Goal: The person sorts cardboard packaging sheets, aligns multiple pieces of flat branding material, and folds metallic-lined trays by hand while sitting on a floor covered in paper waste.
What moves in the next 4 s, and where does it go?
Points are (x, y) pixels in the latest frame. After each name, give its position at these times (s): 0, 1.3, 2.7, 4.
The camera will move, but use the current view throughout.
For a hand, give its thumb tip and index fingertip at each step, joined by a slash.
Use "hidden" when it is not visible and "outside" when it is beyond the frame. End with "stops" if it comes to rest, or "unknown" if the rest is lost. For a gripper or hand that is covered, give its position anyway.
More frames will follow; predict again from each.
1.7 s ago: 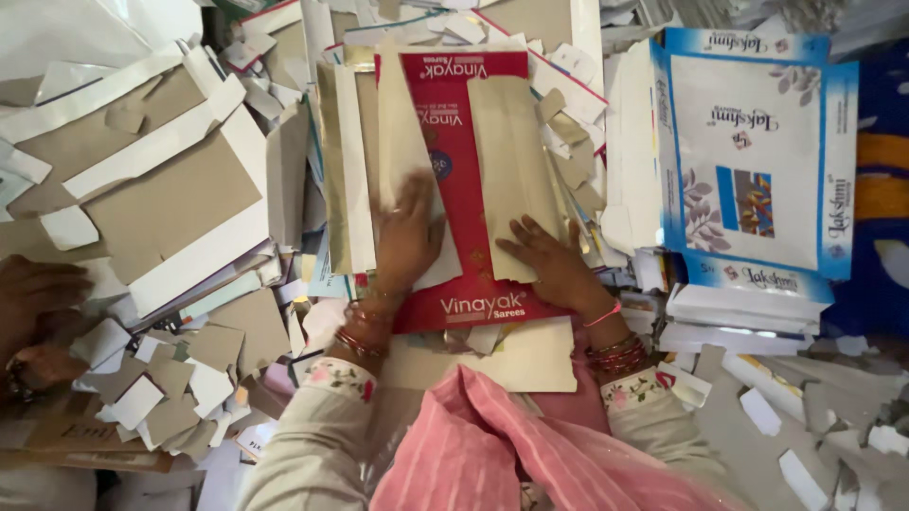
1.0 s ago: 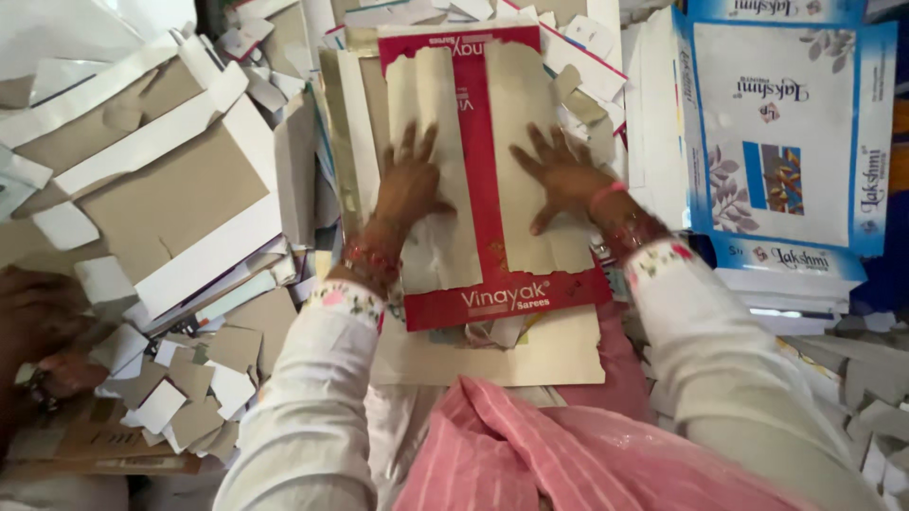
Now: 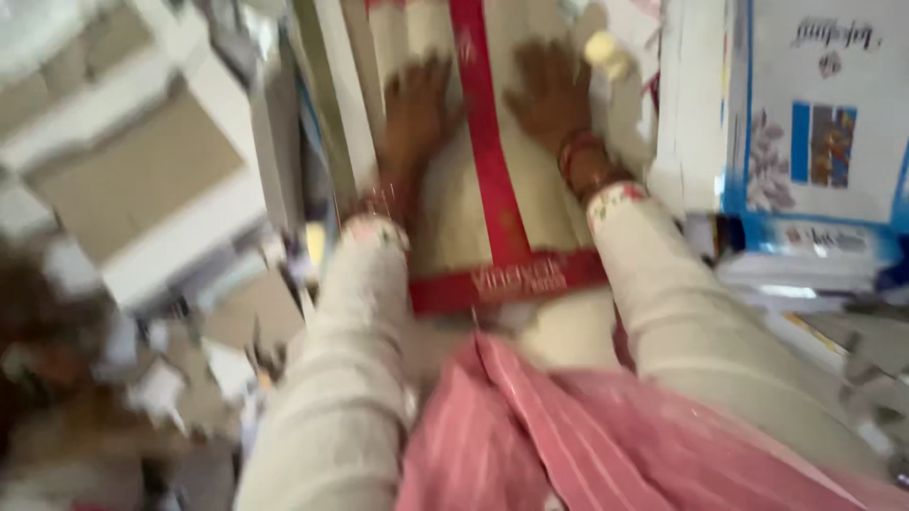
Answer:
red Vinayak Sarees box sheet: (480, 128) (490, 141) (497, 153) (480, 122)
left hand: (471, 98)/(447, 48) (399, 255)/(391, 217) (456, 266)/(452, 259) (450, 245)/(461, 243)
right hand: (506, 96)/(520, 48) (619, 251)/(599, 222) (540, 256)/(536, 247) (484, 173)/(513, 166)

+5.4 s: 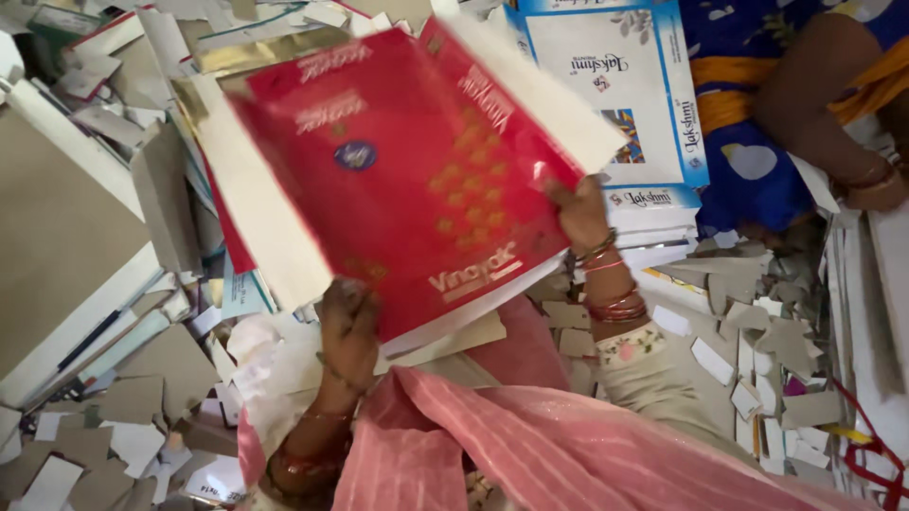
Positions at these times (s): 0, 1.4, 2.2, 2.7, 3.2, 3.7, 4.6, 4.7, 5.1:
red Vinayak Sarees box sheet: (412, 177) (543, 126) (524, 118) stops
gold foil-lined box sheet: (249, 60) (249, 60) (307, 144) (321, 143) (317, 137) (301, 166) (294, 166) (281, 167) (233, 116)
left hand: (372, 300)/(369, 302) (427, 243)/(428, 210) (370, 269)/(351, 214) (316, 232)/(301, 242) (294, 217)/(255, 190) (287, 242)/(207, 236) (168, 252)/(193, 225) (155, 255)/(180, 225) (151, 224)/(163, 186)
right hand: (542, 183)/(543, 175) (535, 185)/(548, 151) (391, 265)/(364, 209) (404, 220)/(383, 210) (418, 198)/(394, 183) (361, 301)/(348, 261) (411, 255)/(389, 237) (410, 257)/(388, 240) (417, 245)/(403, 206)

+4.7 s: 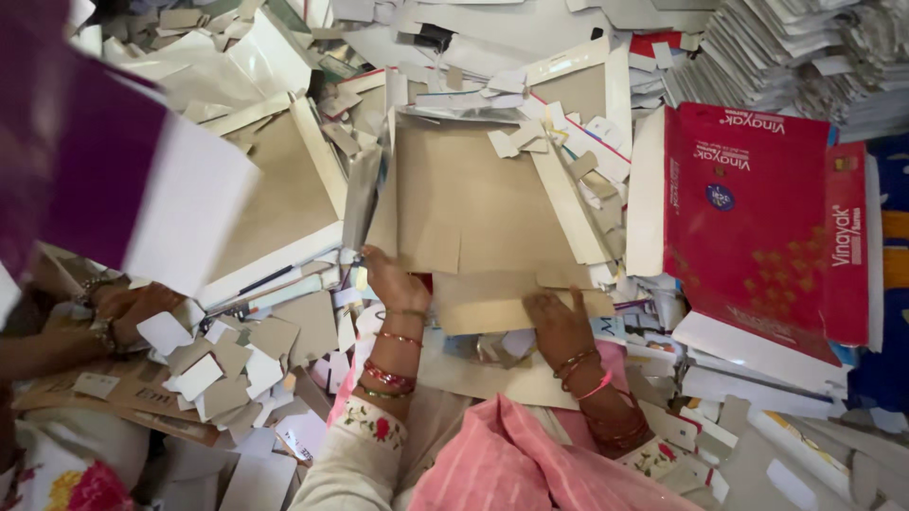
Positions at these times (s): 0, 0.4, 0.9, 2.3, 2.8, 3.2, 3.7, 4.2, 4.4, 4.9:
gold foil-lined box sheet: (476, 210) (458, 164) (446, 167) (466, 184) (469, 183) (475, 188) (510, 153) (640, 45) (518, 193) (558, 254)
left hand: (365, 244)/(386, 229) (367, 222)/(386, 198) (365, 210)/(387, 186) (307, 235)/(346, 204) (487, 257)/(498, 258) (499, 284)/(503, 287) (515, 299)/(498, 270) (487, 260)/(506, 255) (437, 237)/(478, 232) (398, 245)/(439, 231)
right hand: (545, 319)/(530, 297) (556, 310)/(556, 272) (527, 353)/(516, 295) (572, 233)/(554, 237) (550, 239)/(537, 243) (552, 247)/(545, 236) (582, 202)/(587, 200) (738, 122)/(714, 95) (705, 210)/(676, 203) (726, 248)/(709, 243)

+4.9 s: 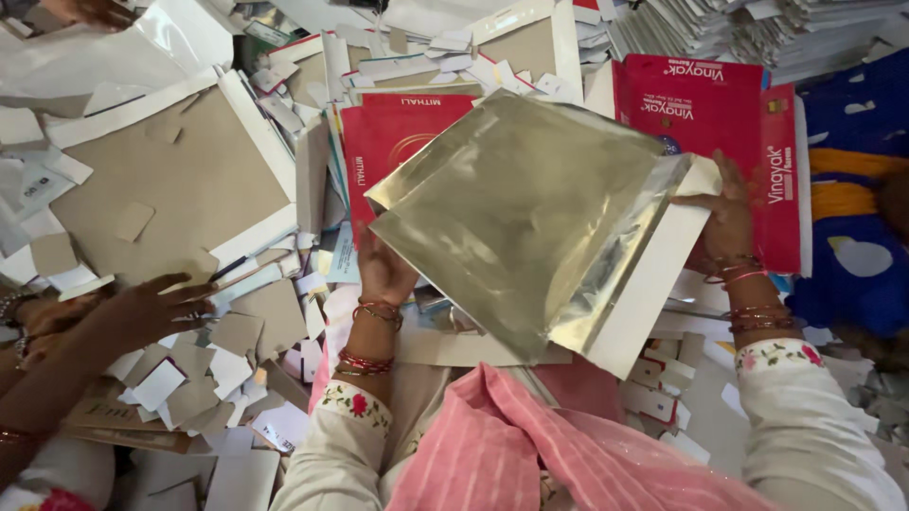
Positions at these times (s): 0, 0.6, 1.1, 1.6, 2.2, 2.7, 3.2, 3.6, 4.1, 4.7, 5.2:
gold foil-lined box sheet: (525, 220) (560, 231) (556, 214) (533, 185) (525, 206) (521, 211) (532, 213) (517, 214) (516, 218) (547, 214) (533, 230)
left hand: (358, 223)/(402, 205) (426, 251)/(439, 241) (455, 279)/(451, 247) (489, 288)/(482, 281) (475, 296)/(472, 287) (432, 270)/(445, 280) (433, 273)/(444, 277) (424, 275)/(430, 274) (425, 277)/(442, 276) (419, 298)/(415, 274) (419, 294)/(421, 256)
right hand: (692, 202)/(676, 198) (716, 189)/(704, 186) (748, 216)/(715, 212) (675, 276)/(665, 264) (632, 256)/(639, 270) (612, 281)/(627, 305) (626, 301)/(621, 310) (640, 324)/(627, 289) (619, 277)/(625, 292) (648, 294)/(643, 297) (645, 299)/(647, 320)

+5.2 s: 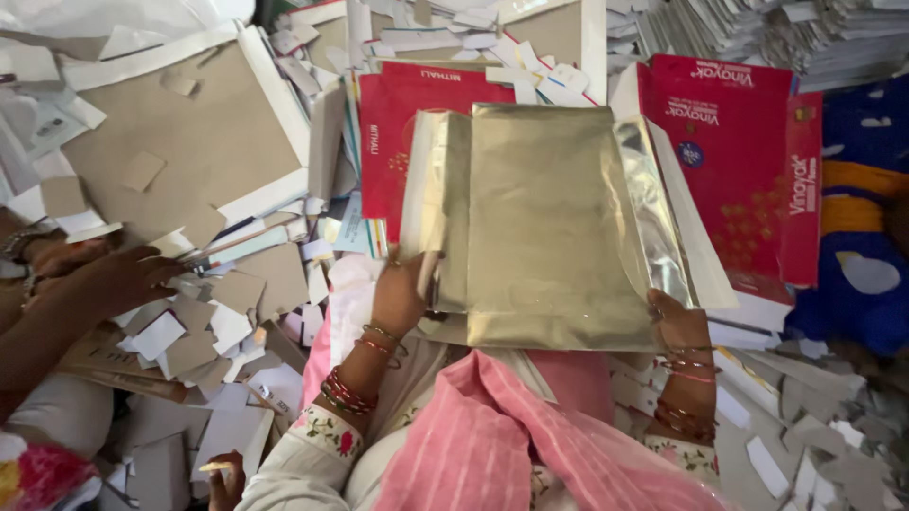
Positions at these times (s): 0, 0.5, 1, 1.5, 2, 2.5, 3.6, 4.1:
gold foil-lined box sheet: (554, 227) (555, 242) (626, 185) (670, 170) (885, 116) (767, 158) (748, 173) (748, 173)
left hand: (434, 283)/(438, 245) (434, 252)/(371, 217) (461, 220)/(413, 175) (481, 211)/(488, 194) (610, 116)/(615, 87) (605, 194)/(601, 180) (604, 202)/(601, 175) (459, 199)/(445, 163)
right hand: (660, 307)/(659, 328) (657, 286)/(651, 307) (741, 286)/(735, 292) (806, 243)/(829, 212) outside (848, 294)/(831, 293) (824, 335)/(876, 326) (509, 280)/(506, 227)

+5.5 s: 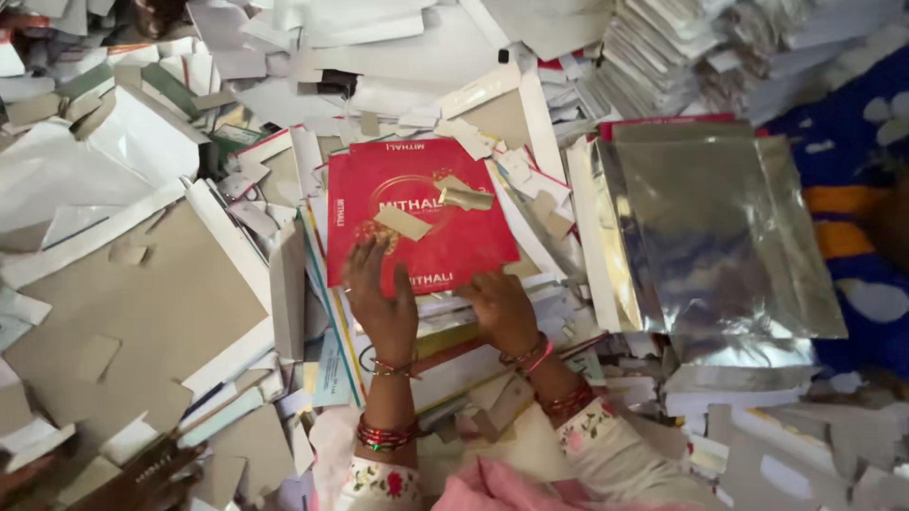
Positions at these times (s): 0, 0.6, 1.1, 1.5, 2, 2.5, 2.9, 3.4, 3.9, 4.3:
red Mithali box sheet: (419, 216) (399, 215) (379, 215) (361, 215) stops
second gold foil-lined box sheet: (523, 244) (459, 168) (475, 181) (551, 156) (445, 202) (469, 226) (476, 223) (474, 216) (487, 219) (522, 240)
left hand: (402, 262)/(385, 236) (378, 253)/(314, 236) (467, 284)/(418, 223) (464, 274)/(425, 221) (412, 266)/(429, 254) (439, 281)/(431, 253) (407, 265)/(449, 251) (446, 292)/(431, 272) (426, 309)/(429, 289) (434, 319)/(436, 292)
right hand: (469, 308)/(459, 290) (564, 246)/(572, 233) (579, 255)/(596, 233) (589, 251)/(577, 247) (542, 261)/(532, 256) (577, 256)/(546, 240) (547, 263)/(558, 253) (648, 252)/(617, 243) (634, 265)/(626, 255) (665, 259)/(627, 243)

